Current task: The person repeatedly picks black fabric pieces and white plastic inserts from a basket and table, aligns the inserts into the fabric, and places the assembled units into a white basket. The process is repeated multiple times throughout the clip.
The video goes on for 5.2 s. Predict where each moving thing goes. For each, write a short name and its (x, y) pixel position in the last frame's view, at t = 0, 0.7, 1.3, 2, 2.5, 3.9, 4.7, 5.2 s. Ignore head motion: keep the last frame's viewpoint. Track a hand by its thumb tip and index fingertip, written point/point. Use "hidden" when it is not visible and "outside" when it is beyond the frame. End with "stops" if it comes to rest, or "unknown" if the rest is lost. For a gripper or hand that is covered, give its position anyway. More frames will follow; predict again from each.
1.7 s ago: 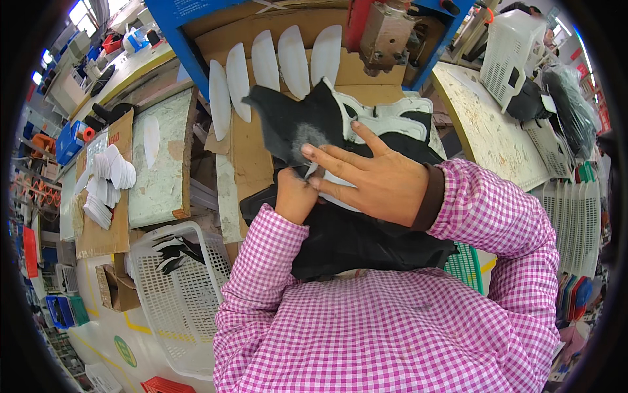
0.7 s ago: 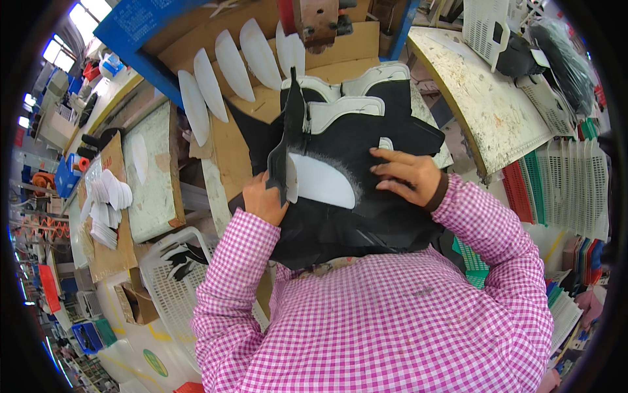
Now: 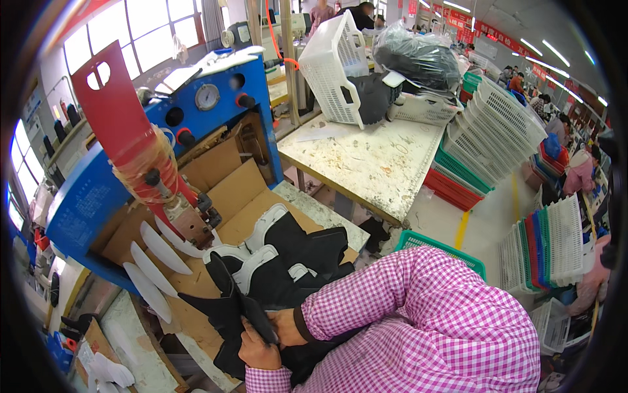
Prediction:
black fabric shoe upper with white trim: (238, 305) (189, 332) (197, 347) (204, 362) (204, 392) outside outside outside
white half-moon plastic insert: (241, 338) (213, 358) (221, 355) (226, 365) hidden hidden hidden hidden
black fabric shoe upper with white trim: (286, 290) (286, 290) (286, 290) (286, 290) (286, 290) (286, 290) (275, 332) (238, 319)
left hand: (259, 332)/(245, 320) (209, 378)/(215, 366) (236, 383)/(217, 374) (238, 370)/(221, 366) (246, 385)/(230, 380) outside (205, 392)/(193, 382) (214, 370)/(210, 354)
right hand: (289, 349)/(269, 334) (255, 366)/(230, 344) (225, 351)/(216, 337) (229, 358)/(220, 349) (228, 368)/(190, 366) (272, 337)/(238, 337) (286, 338)/(258, 317) (260, 275)/(242, 239)

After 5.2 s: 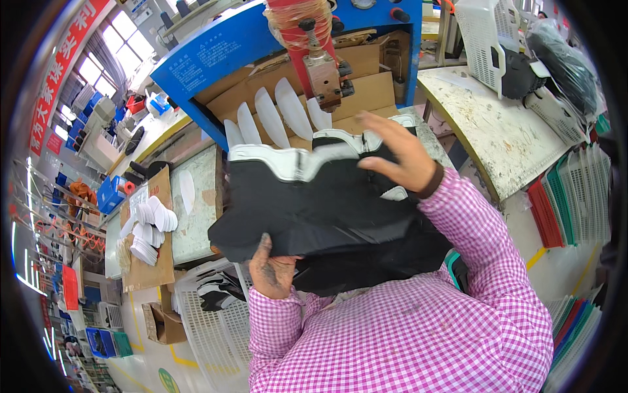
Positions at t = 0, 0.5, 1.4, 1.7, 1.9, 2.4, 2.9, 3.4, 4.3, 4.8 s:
black fabric shoe upper with white trim: (314, 206) (309, 180) (337, 158) (397, 136) (341, 133) (324, 147) (313, 152) (332, 128) (340, 139) (354, 171)
left hand: (266, 237)/(271, 221) (285, 202)/(282, 191) (261, 186)/(269, 183) (311, 144)/(316, 149) (266, 148)/(269, 149) (251, 172)/(243, 165) (237, 185)/(232, 177) (252, 156)/(245, 148) (263, 165)/(257, 156) (251, 192)/(253, 177)
right hand: (364, 166)/(363, 125) (396, 158)/(394, 155) (424, 135)/(422, 138) (470, 138)/(475, 141) (428, 129)/(431, 129) (412, 135)/(416, 137) (400, 133)/(402, 133) (420, 108)/(420, 110) (432, 129)/(431, 127) (452, 179)/(446, 156)

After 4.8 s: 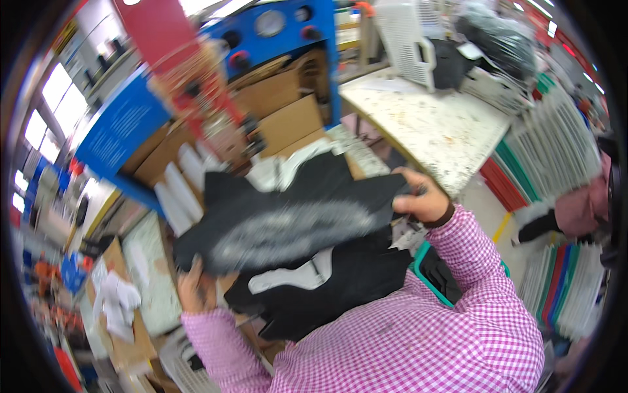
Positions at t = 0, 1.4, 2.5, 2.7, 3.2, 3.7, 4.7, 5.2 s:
black fabric shoe upper with white trim: (289, 221) (308, 254) stops
white half-moon plastic insert: (388, 85) (394, 110) (339, 208) (272, 256) (273, 257) (277, 244) (317, 226) (319, 226)
left hand: (197, 261)/(194, 244) (174, 304)/(178, 296) (241, 256)/(239, 202) (218, 278)/(232, 222) (281, 281)/(256, 242) (282, 290)/(228, 244) (278, 291)/(281, 280) (278, 297)/(279, 283)
right hand: (395, 201)/(384, 177) (397, 148)/(407, 129) (409, 169)/(406, 165) (353, 202)/(350, 200) (309, 217)/(307, 209) (316, 205)/(315, 205) (356, 218)/(355, 221) (355, 221)/(353, 223)

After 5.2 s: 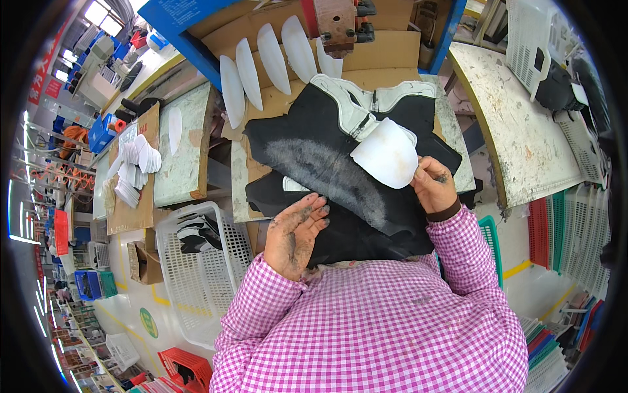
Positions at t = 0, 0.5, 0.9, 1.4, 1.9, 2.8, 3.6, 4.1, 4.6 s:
black fabric shoe upper with white trim: (329, 162) (335, 152) (335, 143) (321, 146) (319, 144) (326, 152) (304, 131) (281, 138) (296, 167)
white half-moon plastic insert: (386, 153) (382, 153) (377, 155) (346, 170) (339, 177) (344, 189) (310, 168) (280, 165) (309, 188)
left hand: (305, 208)/(312, 194) (315, 177)/(319, 163) (322, 174)/(314, 142) (337, 206)/(315, 164) (342, 207)/(320, 168) (343, 188)/(340, 163) (304, 164)/(298, 150) (269, 171)/(253, 157) (282, 185)/(274, 179)
right hand: (418, 170)/(415, 171) (416, 168)/(413, 170) (413, 169)/(411, 170) (404, 191)/(396, 184) (374, 215)/(382, 208) (382, 222)/(387, 213) (364, 218)/(351, 187) (384, 177)/(391, 147) (373, 183)/(374, 162)

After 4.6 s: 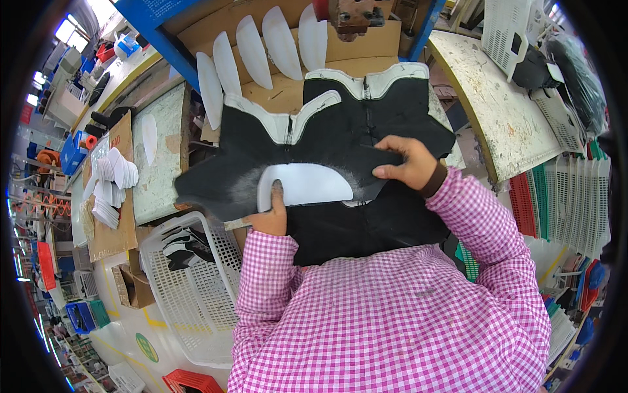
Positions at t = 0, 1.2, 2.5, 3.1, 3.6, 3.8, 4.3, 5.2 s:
black fabric shoe upper with white trim: (289, 162) (286, 163) (220, 196) (206, 220) (193, 317) (176, 315) (190, 254) (183, 251)
white half-moon plastic insert: (304, 184) (295, 190) (251, 209) (234, 219) hidden hidden hidden hidden
black fabric shoe upper with white trim: (358, 226) (358, 226) (358, 226) (358, 226) (358, 226) (358, 226) (358, 226) (335, 197)
left hand: (275, 184)/(265, 179) (270, 212)/(263, 194) (253, 230)/(239, 214) (248, 247)/(232, 228) (191, 330)/(189, 325) (177, 328)/(179, 330) (221, 265)/(215, 262) (265, 225)/(269, 202)
right hand: (374, 171)/(372, 149) (319, 236)/(307, 214) (257, 209)/(245, 171) (252, 202)/(224, 175) (224, 278)/(181, 288) (260, 263)/(209, 258) (373, 199)/(359, 160) (351, 143)/(342, 95)

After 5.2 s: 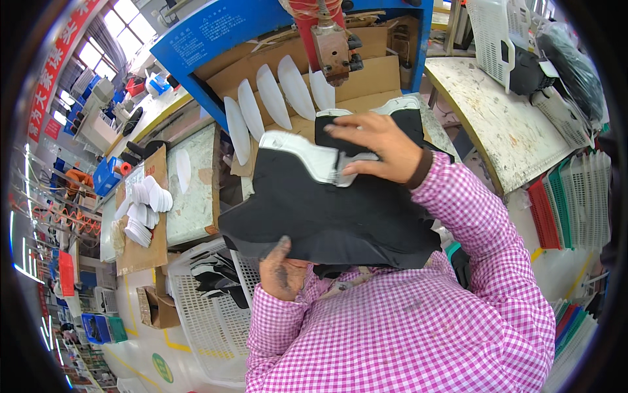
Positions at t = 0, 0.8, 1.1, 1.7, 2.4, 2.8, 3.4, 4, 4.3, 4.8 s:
black fabric shoe upper with white trim: (334, 211) (289, 120) (330, 132) (332, 112) (342, 117) (284, 116) (353, 132) (359, 160) (342, 188) (342, 187)
white half-moon plastic insert: (322, 88) hidden hidden hidden hidden hidden hidden hidden hidden (320, 65)
left hand: (283, 243)/(287, 224) (228, 160)/(230, 153) (247, 161)/(255, 153) (255, 133)/(259, 133) (275, 143)/(268, 135) (212, 158)/(213, 153) (271, 155)/(266, 148) (268, 179)/(268, 170) (266, 216)/(269, 210) (259, 224)/(264, 217)
right hand: (351, 169)/(341, 130) (371, 101)/(369, 95) (418, 120)/(412, 113) (416, 108)/(414, 99) (431, 99)/(430, 96) (373, 91)/(371, 86) (449, 127)/(448, 120) (457, 159)/(457, 150) (387, 92)/(386, 90) (325, 61)/(329, 58)

